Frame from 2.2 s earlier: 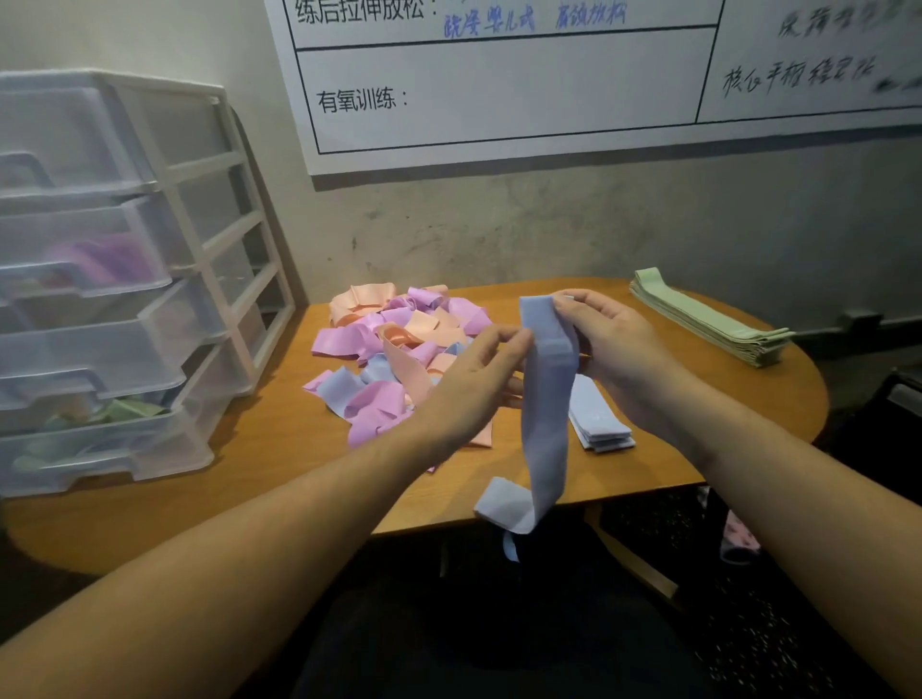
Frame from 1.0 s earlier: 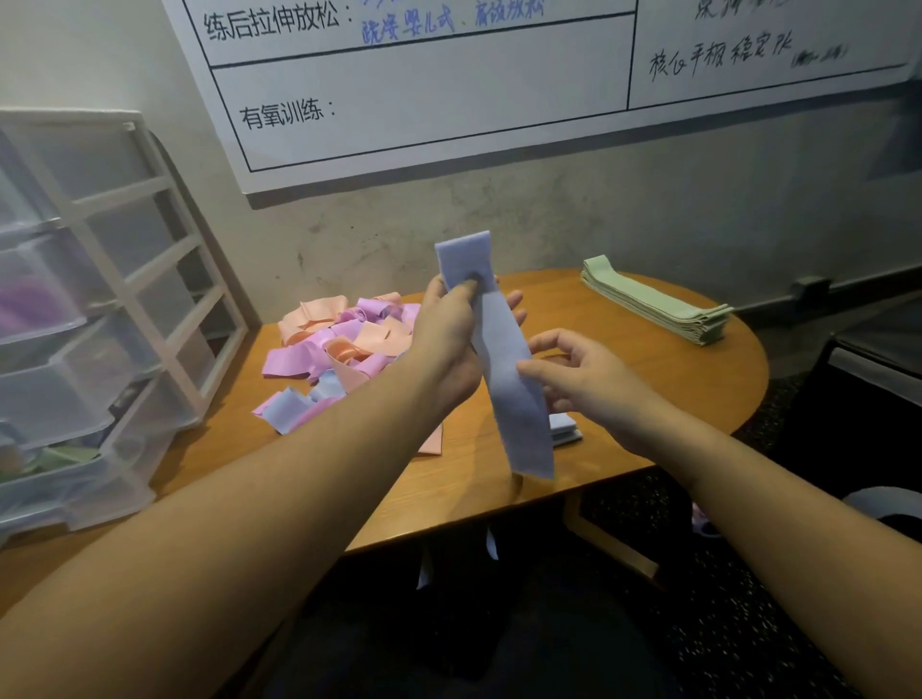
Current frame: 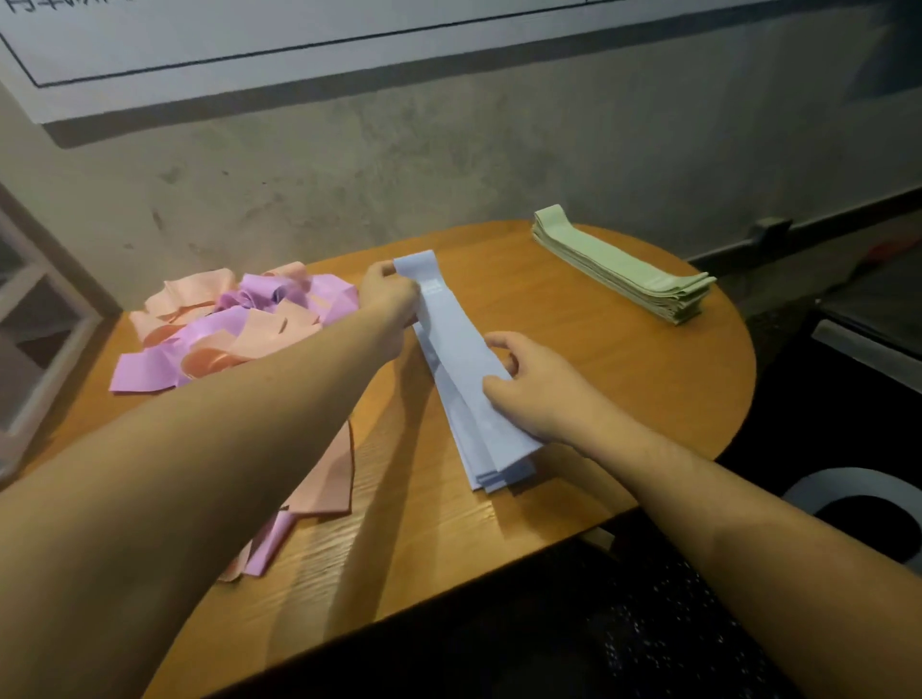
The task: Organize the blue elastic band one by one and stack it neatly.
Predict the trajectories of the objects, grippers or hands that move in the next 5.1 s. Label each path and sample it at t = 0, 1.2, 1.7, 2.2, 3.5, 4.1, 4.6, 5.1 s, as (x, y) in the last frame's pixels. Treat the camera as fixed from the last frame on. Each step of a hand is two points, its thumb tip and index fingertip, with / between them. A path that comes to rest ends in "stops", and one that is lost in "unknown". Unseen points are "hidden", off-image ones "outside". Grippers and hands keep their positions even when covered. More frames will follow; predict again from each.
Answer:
blue elastic band: (464, 360) (470, 386) (460, 422) stops
blue elastic band: hidden (316, 370) (316, 370) (316, 370) (316, 370) (299, 363) (275, 354) (272, 343)
left hand: (407, 296)/(408, 271) (417, 305)/(407, 283) (419, 329)/(415, 300) (413, 326)/(412, 308) (270, 409)/(285, 383) (247, 430)/(258, 414) (245, 397)/(291, 398) (287, 440)/(284, 368)
right hand: (485, 373)/(479, 331) (479, 380)/(486, 341) (429, 339)/(439, 302) (471, 349)/(470, 300) (330, 377)/(318, 367) (318, 343)/(318, 349) (272, 322)/(268, 307) (269, 296)/(275, 291)

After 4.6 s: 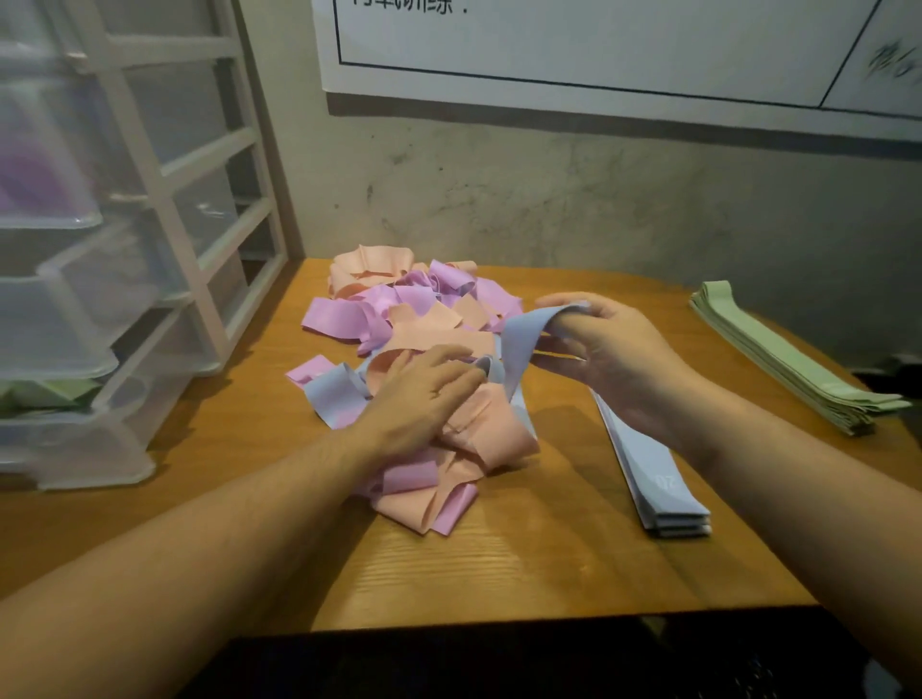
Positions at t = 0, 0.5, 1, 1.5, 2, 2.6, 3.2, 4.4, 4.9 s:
blue elastic band: (521, 346) (541, 337) (593, 418) (627, 429) (659, 409) (642, 346) (638, 396) (625, 421) (627, 405)
left hand: (474, 374)/(489, 386) (492, 423)/(507, 359) (486, 429)/(498, 404) (627, 340)/(627, 318) (655, 263)/(649, 259) (629, 241)/(605, 233) (603, 317)/(606, 303) (599, 371)/(586, 355) (572, 380)/(589, 368)
right hand: (537, 318)/(531, 305) (570, 299)/(560, 295) (623, 310)/(597, 308) (658, 306)/(641, 305) (684, 268)/(676, 283) (666, 350)/(651, 347) (671, 430)/(674, 400) (659, 451)/(658, 407) (659, 433)/(652, 404)

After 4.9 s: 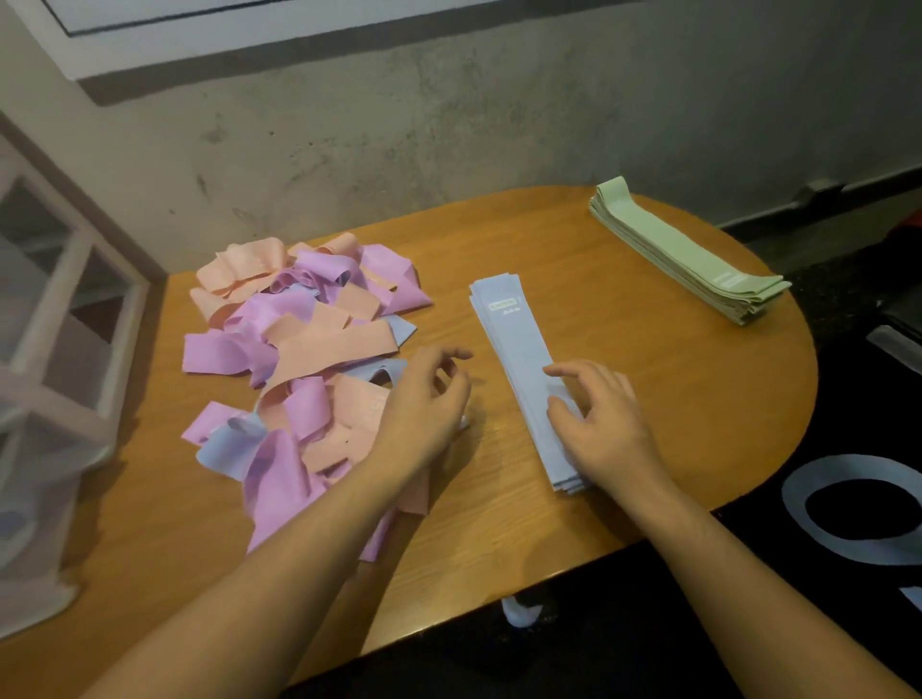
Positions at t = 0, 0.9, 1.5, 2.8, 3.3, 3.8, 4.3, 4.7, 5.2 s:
blue elastic band: (233, 444) (233, 444) (152, 464) (332, 419) (400, 413) (368, 419) (384, 424) (389, 414) (384, 415)
left hand: (462, 369)/(475, 353) (215, 466)/(190, 428) (235, 472)/(137, 401) (325, 453)/(292, 383) (361, 387)/(353, 367) (345, 364)/(359, 375) (331, 370)/(364, 340) (334, 361)/(368, 335) (397, 338)/(416, 321)
right hand: (555, 398)/(544, 370) (230, 415)/(205, 395) (144, 436)/(141, 440) (326, 395)/(342, 397) (377, 367)/(373, 370) (384, 393)/(385, 400) (399, 372)/(410, 365) (394, 331)/(395, 321) (406, 303)/(408, 295)

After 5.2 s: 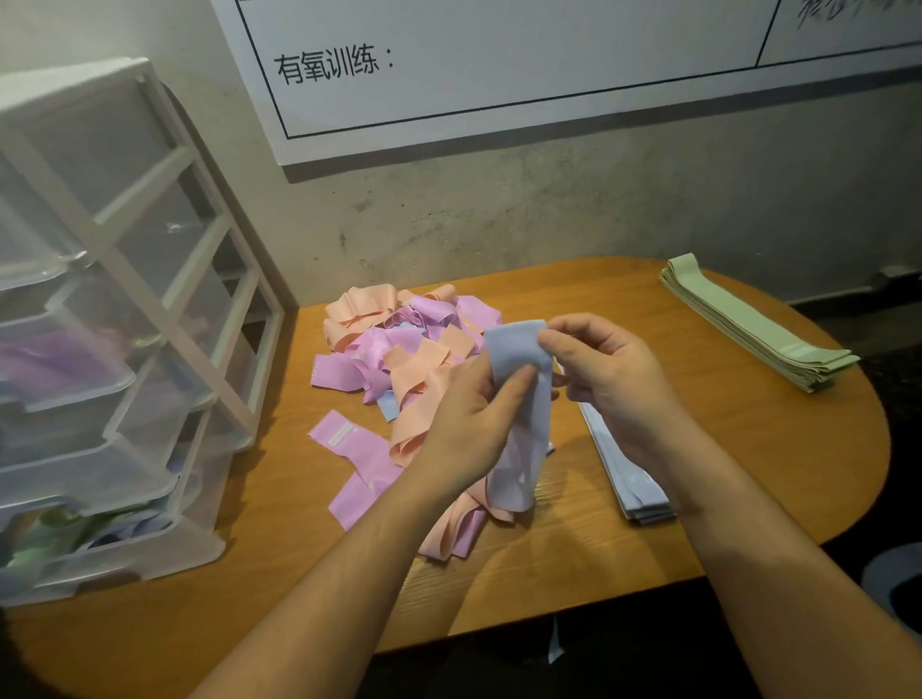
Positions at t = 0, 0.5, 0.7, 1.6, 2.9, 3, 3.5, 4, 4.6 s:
blue elastic band: (521, 414) (509, 386) (500, 376) (603, 373) (613, 417) (606, 408) stops
blue elastic band: (517, 440) (517, 440) (517, 440) (517, 440) (517, 440) (517, 440) (517, 440) (517, 440) (474, 417)
left hand: (526, 362)/(548, 350) (483, 310)/(502, 305) (466, 309)/(486, 310) (562, 311)/(564, 298) (569, 355)/(554, 342) (567, 352)/(557, 337) (459, 360)/(470, 346) (447, 408)/(452, 389) (454, 416)/(438, 415)
right hand: (537, 338)/(539, 332) (528, 433)/(530, 410) (544, 428)/(537, 427) (638, 422)/(632, 412) (627, 434)/(633, 400) (625, 428)/(630, 395) (536, 410)/(533, 382) (489, 383)/(481, 378) (475, 421)/(476, 416)

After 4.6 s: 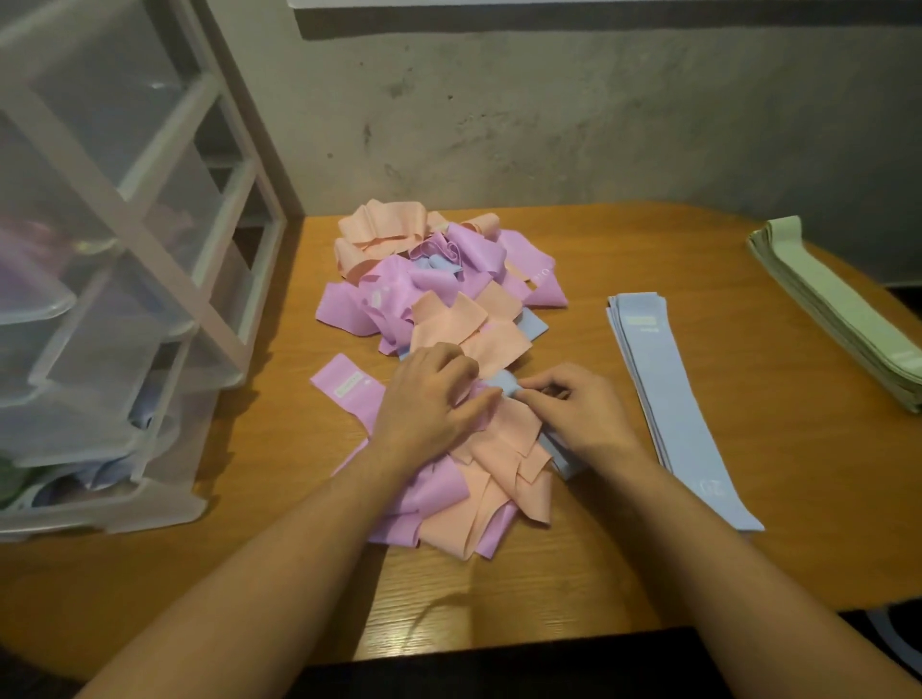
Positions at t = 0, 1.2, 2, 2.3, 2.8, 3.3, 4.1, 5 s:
blue elastic band: (511, 386) (566, 456) (581, 413) (550, 407) (545, 414) (565, 386) (681, 356) (651, 410)
left hand: (493, 387)/(471, 380) (500, 402)/(469, 396) (527, 373)/(526, 349) (528, 377)/(536, 376) (505, 337)/(520, 337) (540, 311)/(539, 277) (649, 256)/(651, 206) (643, 306)/(634, 296)
right hand: (516, 394)/(518, 389) (528, 402)/(530, 404) (587, 369)/(584, 373) (571, 376)/(563, 373) (592, 381)/(575, 379) (587, 392)/(574, 388) (715, 415)/(707, 387) (705, 473)/(706, 435)

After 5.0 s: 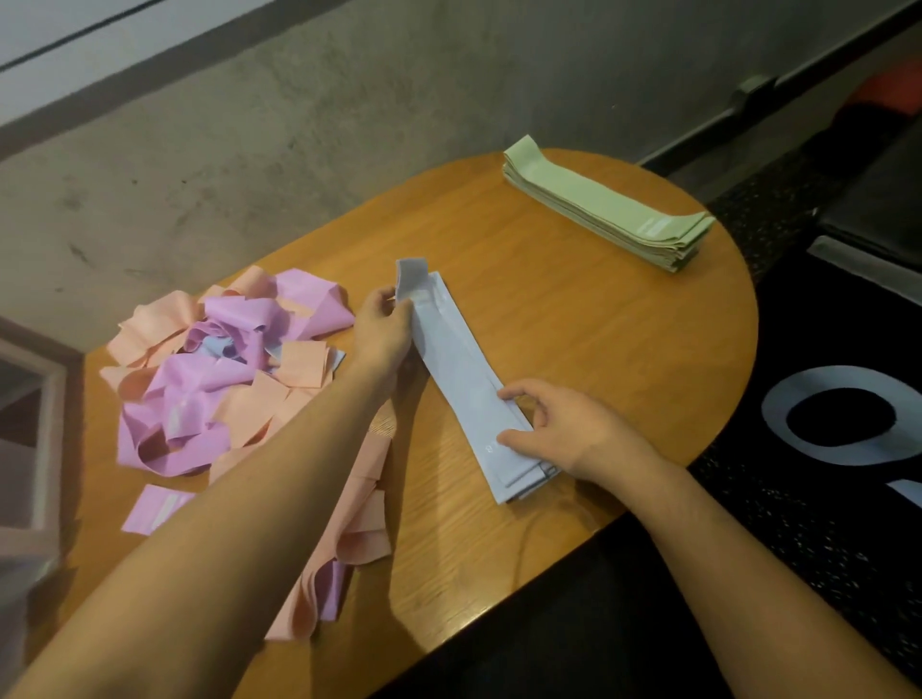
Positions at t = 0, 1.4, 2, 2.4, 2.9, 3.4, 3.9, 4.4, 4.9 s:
blue elastic band: (464, 382) (455, 356) stops
blue elastic band: (219, 347) (219, 347) (219, 347) (219, 347) (219, 347) (219, 347) (225, 357) (218, 405) (276, 432)
left hand: (403, 295)/(399, 286) (452, 383)/(456, 382) (436, 418)/(443, 411) (309, 417)/(315, 400) (258, 426)/(254, 385) (248, 440)/(230, 420) (245, 435)/(224, 403) (247, 437)/(183, 382) (268, 451)/(260, 417)
right hand: (499, 430)/(498, 389) (511, 507)/(499, 467) (502, 469)/(498, 446) (393, 453)/(387, 456) (304, 382)/(279, 382) (230, 361)/(226, 349) (234, 365)/(240, 354) (229, 413)/(233, 408) (264, 409)/(256, 394)

